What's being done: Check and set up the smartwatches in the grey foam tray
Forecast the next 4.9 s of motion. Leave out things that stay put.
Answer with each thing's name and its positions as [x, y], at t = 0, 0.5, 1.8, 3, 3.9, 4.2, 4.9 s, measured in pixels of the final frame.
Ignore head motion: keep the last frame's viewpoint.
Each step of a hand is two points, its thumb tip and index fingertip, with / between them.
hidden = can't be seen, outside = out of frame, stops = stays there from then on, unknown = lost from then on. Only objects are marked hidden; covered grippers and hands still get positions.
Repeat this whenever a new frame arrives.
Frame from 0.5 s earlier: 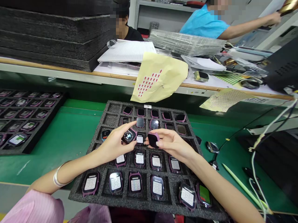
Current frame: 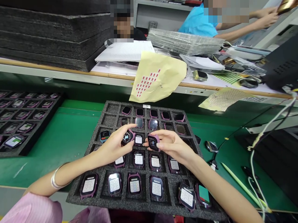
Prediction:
purple smartwatch: [153, 142] [158, 142] [160, 145] [155, 143] [172, 144] stops
purple smartwatch with yellow tag: [188, 143] [188, 143] [188, 143] [188, 143] [191, 147] [188, 145] [187, 135]
left hand: [134, 140]/[138, 125] [129, 137]/[135, 127] [127, 139]/[134, 131] [133, 143]/[139, 131] [136, 146]/[136, 133] [134, 144]/[135, 133] [134, 144]/[137, 130]
right hand: [157, 145]/[150, 134] [162, 144]/[157, 133] [163, 148]/[160, 137] [155, 141]/[150, 130] [185, 145]/[184, 143] [183, 144]/[183, 141] [185, 128]/[179, 126]

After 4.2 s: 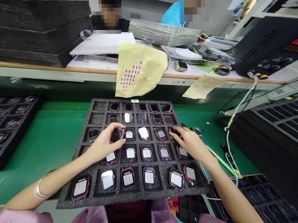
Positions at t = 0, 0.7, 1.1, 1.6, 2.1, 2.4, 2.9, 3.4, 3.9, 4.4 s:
purple smartwatch with yellow tag: [175, 132] [171, 121] [141, 125] [141, 130] [142, 131] [143, 131] [142, 132] [144, 131] [141, 131] [141, 130]
right hand: [171, 132]/[171, 129] [169, 116]/[164, 115] [144, 124]/[136, 115] [143, 130]/[135, 122] [145, 133]/[138, 123] [147, 132]/[139, 123] [145, 133]/[138, 125] [148, 133]/[141, 124] [145, 129]/[136, 120] [144, 134]/[137, 118]

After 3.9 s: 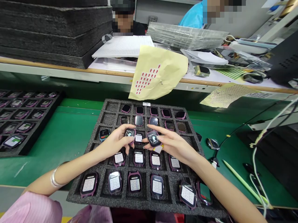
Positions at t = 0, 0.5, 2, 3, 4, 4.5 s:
purple smartwatch: [129, 134] [134, 138] [133, 141] [130, 140] [126, 138] [127, 139]
purple smartwatch with yellow tag: [154, 138] [154, 137] [192, 141] [187, 139] stops
purple smartwatch: [182, 126] [182, 126] [182, 126] [187, 122] [152, 141] [153, 142]
left hand: [135, 138]/[136, 127] [132, 142]/[140, 129] [139, 141]/[139, 133] [138, 145]/[138, 132] [134, 142]/[137, 130] [132, 143]/[137, 135]
right hand: [157, 136]/[148, 125] [156, 142]/[149, 124] [187, 146]/[185, 131] [181, 121]/[180, 120] [155, 143]/[147, 131] [155, 143]/[147, 133]

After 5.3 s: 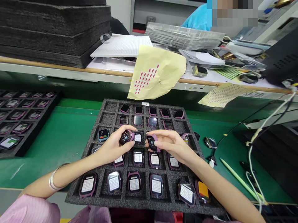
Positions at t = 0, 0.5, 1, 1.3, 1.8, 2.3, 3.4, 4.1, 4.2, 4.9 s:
purple smartwatch: [126, 138] [125, 138] [131, 137] [133, 140] [134, 141] [132, 140] [131, 144] [128, 140] stops
purple smartwatch: [153, 142] [154, 143] [152, 141] [150, 140] [152, 144] [156, 142] hidden hidden hidden [182, 127]
purple smartwatch: [168, 125] [168, 125] [168, 125] [168, 125] [168, 125] [168, 125] [167, 125] [168, 121] [164, 122] [149, 137]
left hand: [132, 141]/[136, 131] [130, 142]/[135, 134] [136, 145]/[138, 129] [133, 142]/[139, 131] [134, 145]/[141, 133] [134, 144]/[139, 132] [135, 147]/[136, 135] [135, 144]/[136, 132] stops
right hand: [153, 143]/[147, 134] [155, 145]/[149, 135] [155, 139]/[147, 132] [154, 136]/[146, 129] [152, 142]/[145, 132] [156, 151]/[149, 131] [163, 129]/[167, 124] [162, 121]/[161, 119] [160, 119]/[156, 118] [152, 139]/[144, 128]

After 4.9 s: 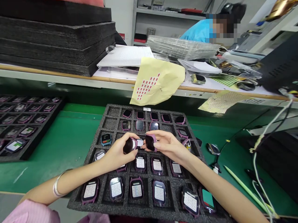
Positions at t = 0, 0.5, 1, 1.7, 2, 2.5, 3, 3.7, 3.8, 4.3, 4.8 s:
purple smartwatch: [130, 146] [129, 146] [127, 142] [128, 142] [127, 143] [132, 140] [133, 141] [133, 142] [133, 141] [133, 143] [129, 142]
purple smartwatch: [150, 142] [152, 147] [158, 145] [153, 144] [156, 146] [149, 143] [153, 144] [153, 145] [157, 141] [167, 130] [166, 130]
left hand: [135, 150]/[138, 139] [133, 150]/[137, 140] [131, 147]/[136, 136] [131, 146]/[137, 136] [131, 146]/[136, 137] [137, 144]/[138, 133] [133, 142]/[138, 133] [135, 145]/[139, 134] [135, 145]/[139, 135] [135, 147]/[138, 136] [135, 147]/[136, 137]
right hand: [154, 144]/[146, 133] [157, 148]/[148, 137] [161, 147]/[154, 136] [155, 146]/[150, 136] [159, 150]/[153, 138] [153, 140]/[145, 133] [156, 138]/[147, 132] [151, 155]/[145, 134] [155, 147]/[151, 133] [168, 131]/[163, 126] [148, 127]/[148, 126]

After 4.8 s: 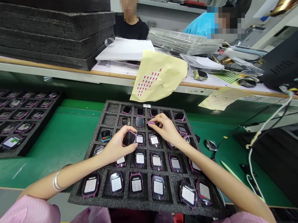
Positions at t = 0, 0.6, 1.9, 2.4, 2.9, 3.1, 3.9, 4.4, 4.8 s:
purple smartwatch: [153, 123] [145, 137] [151, 140] [149, 139] [155, 143] [152, 141] [150, 137] [149, 138] [154, 123]
left hand: [135, 144]/[136, 133] [134, 141]/[136, 130] [130, 143]/[135, 134] [131, 141]/[135, 132] [130, 141]/[135, 131] [131, 141]/[135, 131] [134, 141]/[139, 126] [135, 142]/[140, 128] [135, 140]/[134, 125]
right hand: [149, 123]/[149, 123] [150, 136]/[141, 127] [152, 147]/[145, 133] [151, 146]/[144, 133] [160, 151]/[151, 136] [154, 147]/[147, 134] [151, 136]/[145, 126] [147, 142]/[143, 128] [150, 128]/[150, 119]

